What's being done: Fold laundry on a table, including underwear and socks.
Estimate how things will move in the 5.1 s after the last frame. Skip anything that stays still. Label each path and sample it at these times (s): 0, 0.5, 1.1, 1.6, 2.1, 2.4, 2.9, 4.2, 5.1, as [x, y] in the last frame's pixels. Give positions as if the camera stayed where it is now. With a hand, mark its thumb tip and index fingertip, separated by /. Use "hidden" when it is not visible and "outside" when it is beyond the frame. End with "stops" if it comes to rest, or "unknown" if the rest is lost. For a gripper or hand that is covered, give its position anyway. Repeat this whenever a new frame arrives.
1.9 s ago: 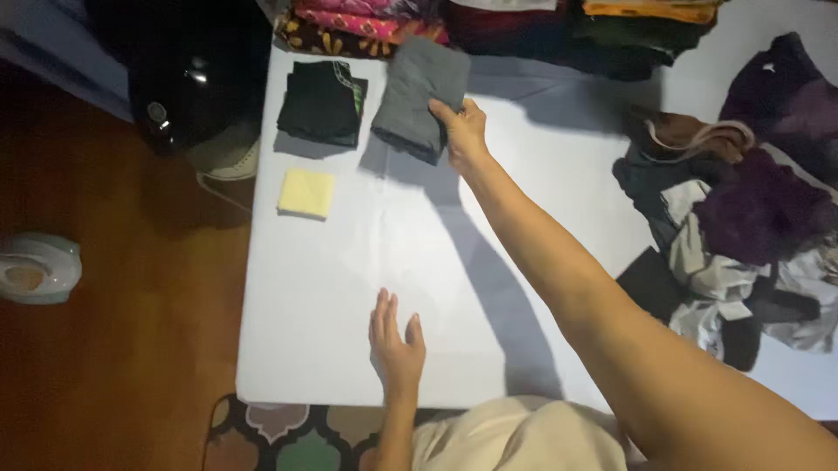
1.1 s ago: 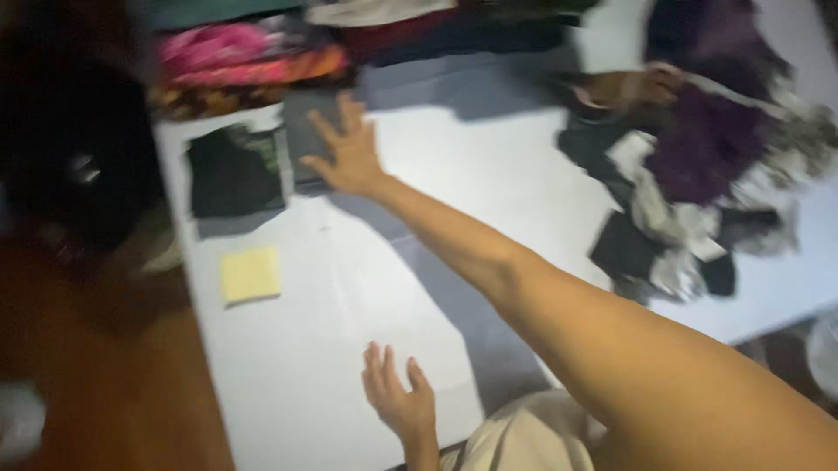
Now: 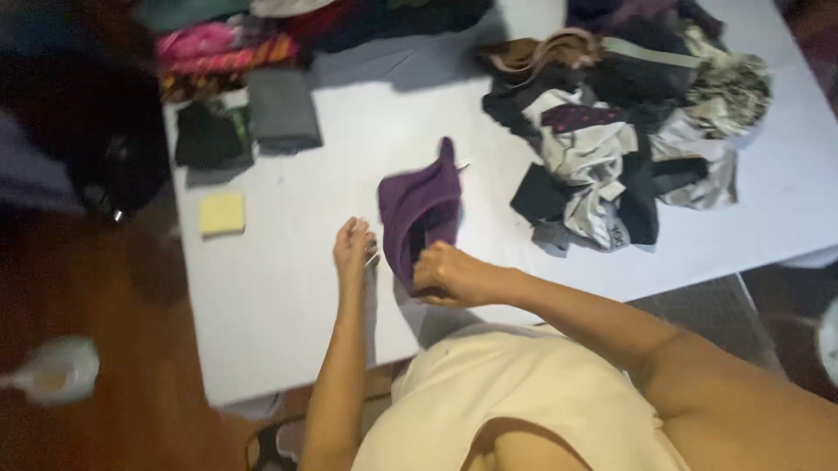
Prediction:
purple underwear: [420, 216] [412, 223] [385, 210] [408, 240] [407, 233] [413, 218] [382, 209] [390, 255] [317, 199]
left hand: [360, 223]/[355, 219] [362, 216]/[360, 213] [408, 225]/[404, 220] [396, 242]/[386, 216] [347, 199]/[359, 190] [328, 239]/[330, 235] [282, 230]/[299, 219] [289, 250]/[286, 240] [255, 82]/[255, 63]
right hand: [423, 306]/[426, 296] [444, 243]/[442, 244] [426, 230]/[411, 221] [416, 217]/[408, 215] [452, 298]/[452, 298] [494, 236]/[493, 221] [463, 174]/[471, 171] [482, 198]/[461, 182] [407, 240]/[408, 239]

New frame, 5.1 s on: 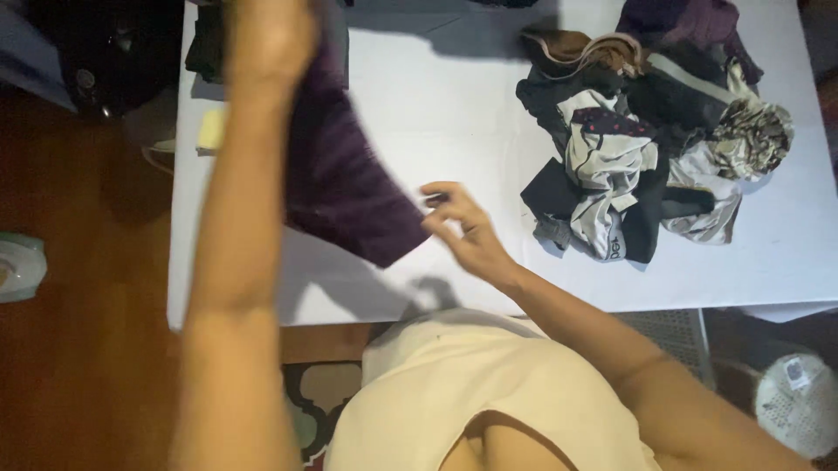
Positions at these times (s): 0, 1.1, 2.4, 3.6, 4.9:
purple underwear: [340, 170] [403, 166] [399, 151] [397, 168] [421, 176]
left hand: [292, 37]/[295, 18] [448, 264]/[436, 240] [379, 176]/[379, 178] [348, 167]/[340, 171] [448, 293]/[445, 243]
right hand: [424, 228]/[424, 228] [480, 217]/[474, 214] [460, 156]/[462, 106] [385, 210]/[376, 182] [482, 219]/[477, 220]

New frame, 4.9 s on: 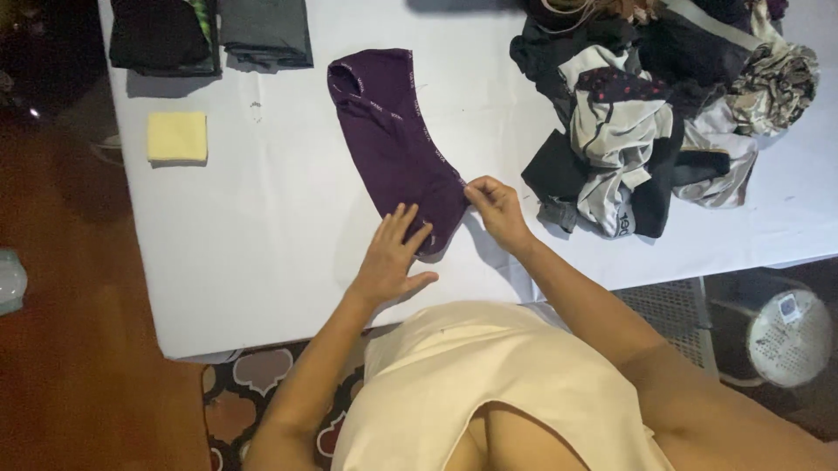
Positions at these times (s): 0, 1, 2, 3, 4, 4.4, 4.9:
purple underwear: [397, 150] [393, 145] [396, 135] [400, 128] [412, 142] [406, 142] [402, 118]
left hand: [435, 276]/[428, 225] [379, 159]/[377, 164] [435, 216]/[413, 160] [391, 188]/[408, 150] [379, 145]/[379, 142] [368, 118]/[369, 123] [402, 143]/[378, 107]
right hand: [467, 192]/[462, 193] [434, 174]/[434, 162] [444, 145]/[447, 134] [459, 147]/[461, 132] [457, 137]/[463, 119] [448, 124]/[450, 108] [405, 142]/[419, 101]

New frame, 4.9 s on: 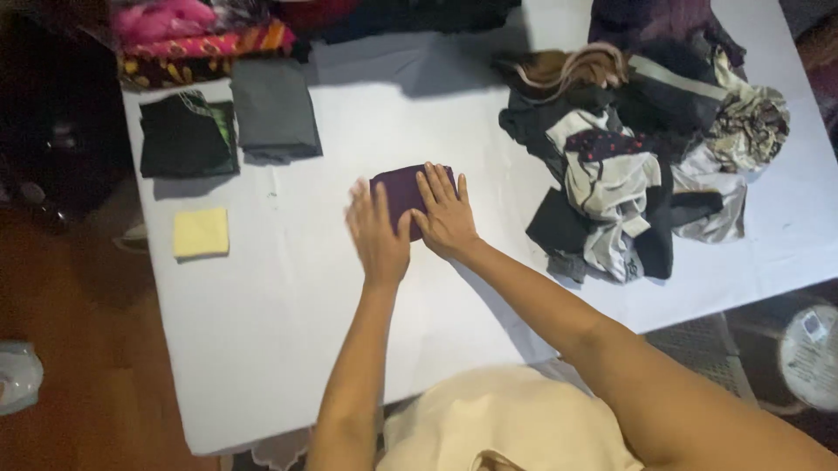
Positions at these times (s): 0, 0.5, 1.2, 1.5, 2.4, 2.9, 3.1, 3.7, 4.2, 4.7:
purple underwear: [411, 199] [361, 113] [374, 107] stops
brown underwear with pink trim: [563, 69] [563, 69] [431, 195] [403, 221] [367, 238] [426, 281] [450, 266] [416, 239] [419, 245] [461, 314]
left hand: [411, 215]/[386, 185] [389, 221]/[359, 203] [359, 226]/[349, 211] [384, 225]/[354, 218] [343, 268]/[319, 262] [391, 251]/[364, 220] [397, 234]/[398, 245] [407, 290]/[385, 264] [359, 264]/[352, 243] [392, 273]/[410, 287]
right hand: [413, 211]/[423, 172] [385, 82]/[398, 54] [466, 256]/[449, 242] [489, 421]/[461, 409] [397, 267]/[397, 261] [436, 255]/[419, 241] [485, 224]/[468, 208] [475, 262]/[478, 226] [462, 207]/[446, 209] [413, 246]/[410, 254]

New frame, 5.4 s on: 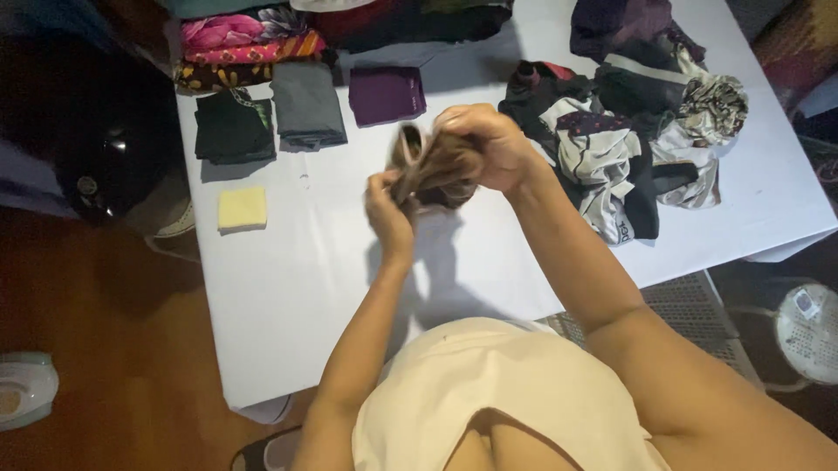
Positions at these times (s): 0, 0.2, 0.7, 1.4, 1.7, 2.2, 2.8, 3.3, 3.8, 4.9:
brown underwear with pink trim: [435, 169] [437, 163] [451, 220] [338, 180] [378, 152] [326, 186] [404, 222] [415, 229] [406, 218] [405, 233]
left hand: [398, 184]/[393, 176] [384, 193]/[386, 184] [419, 276]/[403, 265] [265, 158]/[251, 163] [273, 175]/[270, 166] [199, 172]/[195, 168] [393, 85]/[388, 80] [425, 145]/[426, 138] [364, 218]/[350, 201] [404, 148]/[401, 148]
right hand: [451, 126]/[448, 137] [479, 110]/[465, 119] [489, 113]/[476, 135] [463, 271]/[497, 247] [461, 182]/[470, 164] [434, 190]/[447, 185] [476, 253]/[475, 263] [486, 269]/[490, 274] [458, 233]/[458, 225] [455, 251]/[460, 260]

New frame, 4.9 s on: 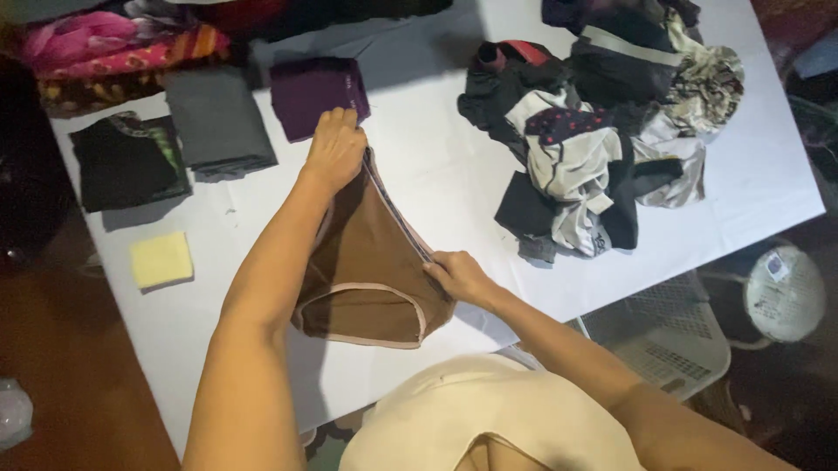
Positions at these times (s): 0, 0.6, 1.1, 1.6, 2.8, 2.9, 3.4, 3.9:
brown underwear with pink trim: [368, 251] [405, 245] [401, 227] [406, 231] [386, 235] [385, 242] [383, 243] [394, 227]
left hand: [355, 148]/[353, 147] [417, 190]/[409, 160] [400, 203]/[385, 168] [395, 178]/[370, 146] [313, 284]/[292, 274] [313, 286]/[292, 276] [308, 313]/[317, 290] [358, 230]/[357, 217]
right hand: [426, 266]/[433, 273] [479, 271]/[473, 247] [425, 189]/[433, 175] [417, 117]/[423, 130] [377, 274]/[369, 231] [382, 284]/[376, 238] [365, 352]/[354, 317] [405, 213]/[410, 211]

